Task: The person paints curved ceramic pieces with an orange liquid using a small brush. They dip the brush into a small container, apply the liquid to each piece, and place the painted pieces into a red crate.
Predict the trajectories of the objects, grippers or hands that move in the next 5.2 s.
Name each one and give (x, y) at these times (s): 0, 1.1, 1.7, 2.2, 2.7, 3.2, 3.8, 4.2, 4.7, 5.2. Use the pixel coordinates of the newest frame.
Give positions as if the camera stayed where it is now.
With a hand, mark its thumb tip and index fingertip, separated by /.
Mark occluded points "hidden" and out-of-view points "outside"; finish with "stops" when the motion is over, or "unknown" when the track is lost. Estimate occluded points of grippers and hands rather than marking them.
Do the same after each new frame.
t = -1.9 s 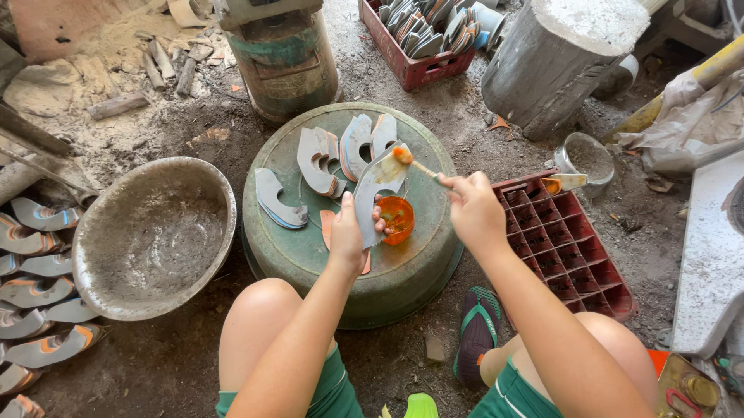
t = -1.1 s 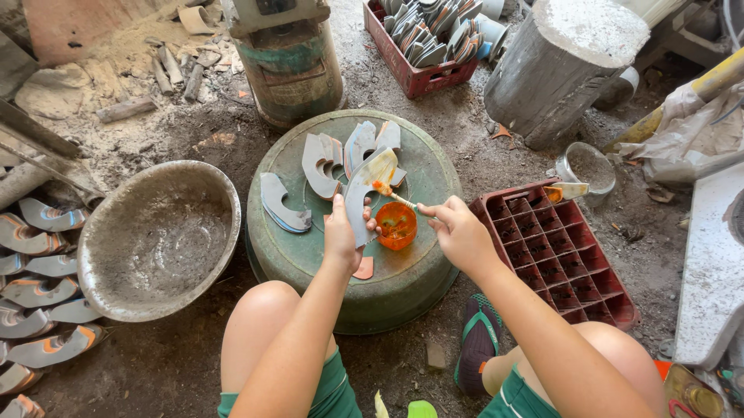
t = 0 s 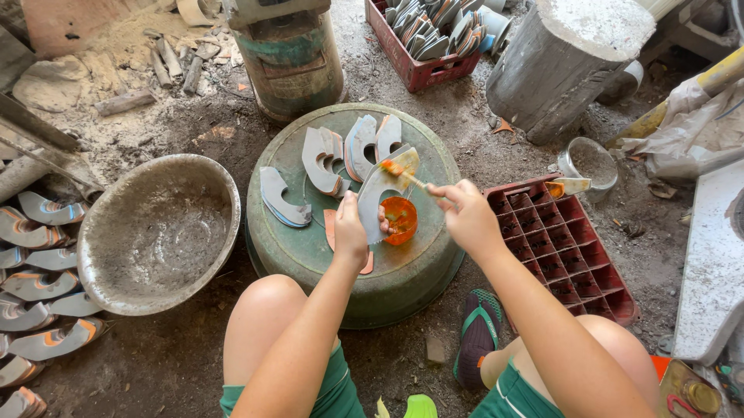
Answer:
toothbrush with orange-stained bristles: (423, 186) (425, 183) (437, 188) (451, 173) (443, 171) (412, 196) (423, 196) (451, 175) (438, 183) (418, 218)
thin stack of gray curved pieces: (373, 188) (370, 188) (364, 184) (375, 189) (370, 188) (370, 189) (365, 186) (371, 191) (379, 186) (362, 210)
left hand: (348, 192)/(369, 201) (346, 192)/(367, 202) (340, 189)/(360, 194) (353, 191)/(373, 199) (348, 192)/(372, 206) (348, 194)/(371, 202) (343, 192)/(367, 205) (346, 190)/(377, 200) (355, 190)/(388, 193) (370, 217)/(372, 227)
right hand: (440, 206)/(428, 192) (446, 200)/(434, 185) (460, 204)/(446, 194) (465, 188)/(462, 176) (457, 191)/(449, 182) (438, 205)/(428, 200) (453, 202)/(439, 192) (470, 189)/(462, 177) (450, 199)/(444, 187) (429, 222)/(430, 221)

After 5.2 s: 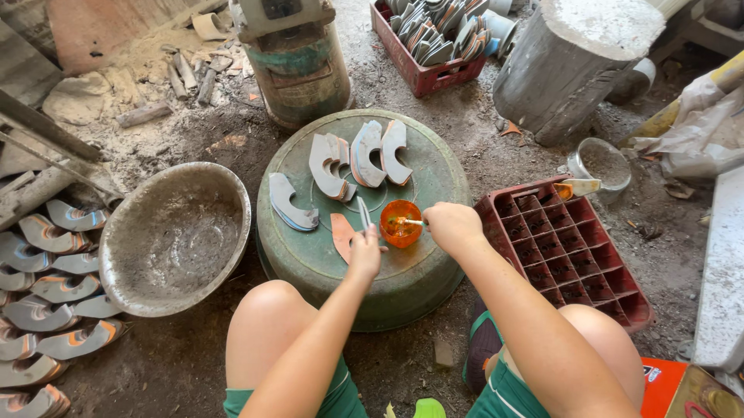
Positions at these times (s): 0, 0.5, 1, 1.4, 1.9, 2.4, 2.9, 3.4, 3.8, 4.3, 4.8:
toothbrush with orange-stained bristles: (418, 223) (418, 218) (417, 213) (421, 227) (441, 215) (457, 194) (437, 202) (421, 205) (414, 223) (418, 209) (446, 186)
thin stack of gray curved pieces: (364, 216) (380, 219) (380, 217) (381, 216) (376, 214) (371, 210) (382, 196) (381, 202) (383, 204) (391, 208) (395, 202)
left hand: (372, 223)/(374, 233) (389, 230)/(383, 236) (390, 227)/(384, 233) (387, 227)/(383, 231) (383, 224)/(383, 231) (381, 221)/(373, 224) (379, 232)/(370, 205) (377, 237)/(369, 210) (377, 240)/(369, 215) (379, 242)/(376, 215) (379, 242)/(376, 211)
right hand: (430, 227)/(431, 226) (416, 221)/(417, 221) (426, 217)/(442, 223) (426, 230)/(436, 226) (463, 221)/(464, 223) (485, 206)/(482, 209) (458, 214)/(452, 203) (441, 216)/(438, 212) (433, 227)/(432, 224) (433, 219)/(432, 213) (459, 198)/(461, 194)

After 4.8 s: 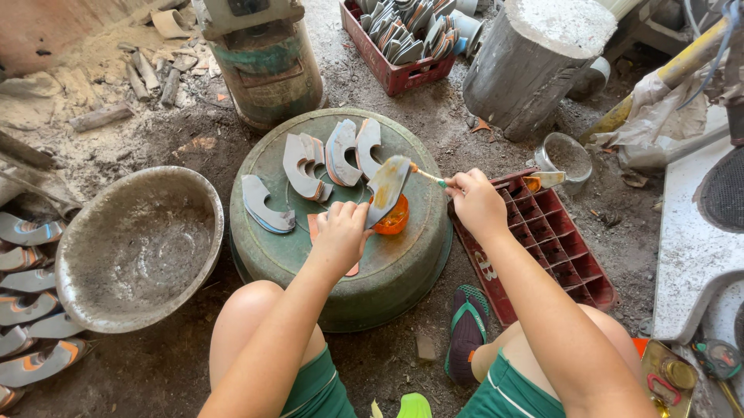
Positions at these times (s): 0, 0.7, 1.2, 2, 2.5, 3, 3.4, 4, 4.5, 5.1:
toothbrush with orange-stained bristles: (434, 179) (419, 192) (412, 205) (403, 214) (410, 201) (407, 204) (422, 204) (413, 204) (406, 204) (443, 195)
thin stack of gray curved pieces: (384, 195) (369, 202) (373, 201) (376, 201) (383, 207) (372, 198) (358, 191) (377, 198) (376, 199) (373, 194)
left hand: (369, 235)/(366, 204) (359, 237)/(354, 215) (364, 236)/(359, 211) (366, 236)/(358, 201) (372, 239)/(365, 217) (367, 229)/(355, 196) (370, 213)/(351, 205) (388, 216)/(371, 212) (386, 214)/(370, 212) (381, 220)/(363, 207)
right hand: (446, 190)/(448, 186) (441, 203)/(434, 200) (433, 214)/(426, 208) (419, 221)/(418, 215) (424, 210)/(426, 207) (425, 213)/(426, 213) (433, 206)/(441, 201) (409, 211)/(409, 208) (415, 203)/(426, 201) (466, 198)/(463, 203)

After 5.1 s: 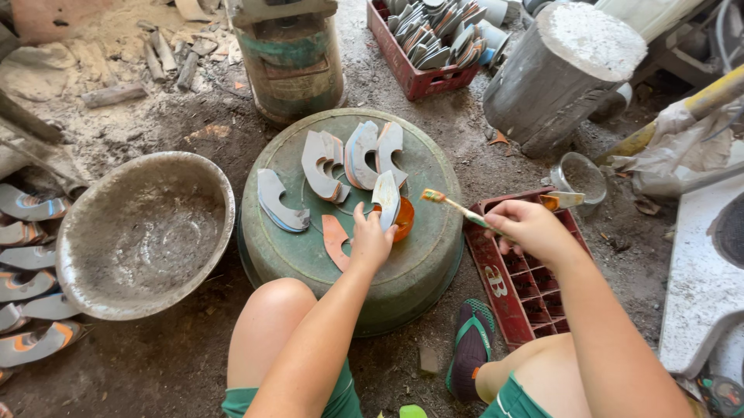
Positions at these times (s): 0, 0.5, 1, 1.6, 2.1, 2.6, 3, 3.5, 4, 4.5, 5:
toothbrush with orange-stained bristles: (466, 212) (449, 208) (447, 197) (434, 216) (449, 190) (471, 174) (455, 184) (456, 186) (431, 227) (433, 222) (468, 187)
thin stack of gray curved pieces: (388, 202) (402, 197) (400, 194) (397, 200) (411, 190) (439, 186) (434, 196) (414, 191) (401, 197) (404, 198) (411, 192)
left hand: (395, 230)/(377, 214) (398, 233)/(390, 209) (396, 230)/(384, 199) (392, 232)/(378, 203) (413, 227)/(390, 200) (431, 237)/(412, 194) (419, 250)/(416, 207) (396, 238)/(395, 205) (389, 236)/(374, 187) (386, 238)/(373, 184) (391, 235)/(377, 180)
right hand: (490, 218)/(486, 223) (463, 222)/(465, 214) (468, 209)/(468, 205) (450, 230)/(453, 223) (435, 214)/(436, 221) (444, 202)/(446, 205) (440, 211)/(436, 215) (475, 206)/(471, 189) (450, 241)/(440, 229) (451, 237)/(444, 228) (484, 204)/(480, 196)

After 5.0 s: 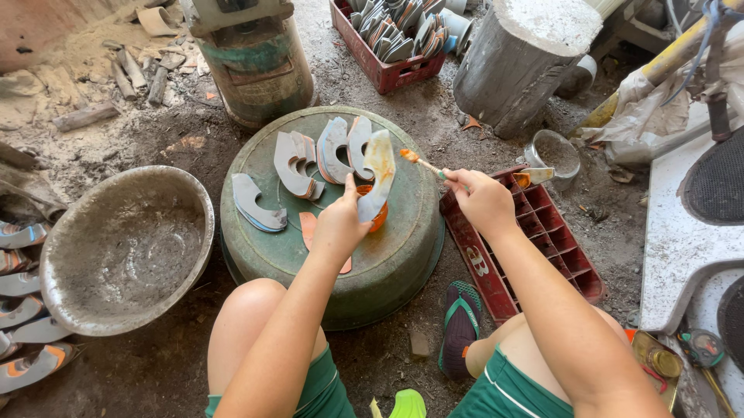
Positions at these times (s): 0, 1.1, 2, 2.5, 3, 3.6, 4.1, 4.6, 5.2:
toothbrush with orange-stained bristles: (435, 170) (444, 147) (439, 214) (424, 223) (444, 164) (386, 204) (379, 207) (375, 204) (384, 194)
thin stack of gray curved pieces: (381, 180) (406, 151) (423, 228) (416, 244) (371, 221) (393, 239) stops
small orange cup: (374, 211) (374, 211) (374, 211) (374, 211) (374, 211) (374, 211) (374, 211) (374, 211) (370, 195)
left hand: (367, 224)/(347, 172) (417, 214)/(366, 160) (382, 248)/(377, 193) (393, 270)/(413, 231) (341, 255)/(347, 224) (357, 256)/(367, 238) (358, 251)/(368, 222) (361, 251)/(371, 222) (357, 244)/(368, 217)
right hand: (451, 184)/(448, 177) (415, 181)/(408, 174) (457, 253)/(452, 176) (444, 265)/(434, 173) (447, 186)/(449, 162) (404, 204)/(403, 205) (394, 207)/(391, 209) (390, 196)/(388, 198) (400, 184)/(394, 188)

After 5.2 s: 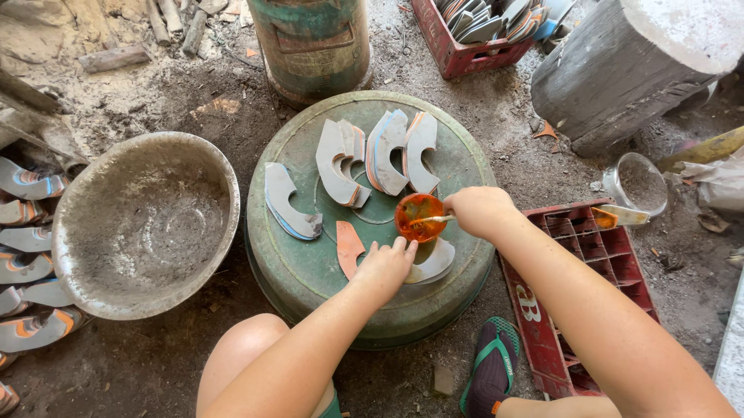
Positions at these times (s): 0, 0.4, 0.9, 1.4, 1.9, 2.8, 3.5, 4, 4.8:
toothbrush with orange-stained bristles: (437, 218) (433, 215) (436, 204) (441, 192) (499, 198) (419, 219) (445, 214) (473, 210) (466, 286)
thin stack of gray curved pieces: (432, 267) (432, 266) (429, 267) (432, 262) (426, 276) (416, 295) (411, 302) (434, 298) (435, 245)
small orange cup: (420, 217) (418, 216) (414, 212) (419, 212) (417, 230) (397, 245) (419, 246) stops
left hand: (394, 269)/(412, 240) (393, 267)/(412, 238) (391, 269)/(414, 234) (397, 264)/(420, 230) (378, 292)/(425, 237) (381, 315)/(407, 249) (376, 324)/(401, 249) (401, 326)/(413, 278) (403, 286)/(409, 249)
right hand: (459, 212)/(450, 213) (451, 220)/(445, 210) (443, 234)/(441, 230) (469, 185)/(464, 187) (534, 220)/(529, 210) (430, 237)/(428, 231) (455, 235)/(456, 227) (481, 236)/(480, 226) (499, 307)/(489, 290)

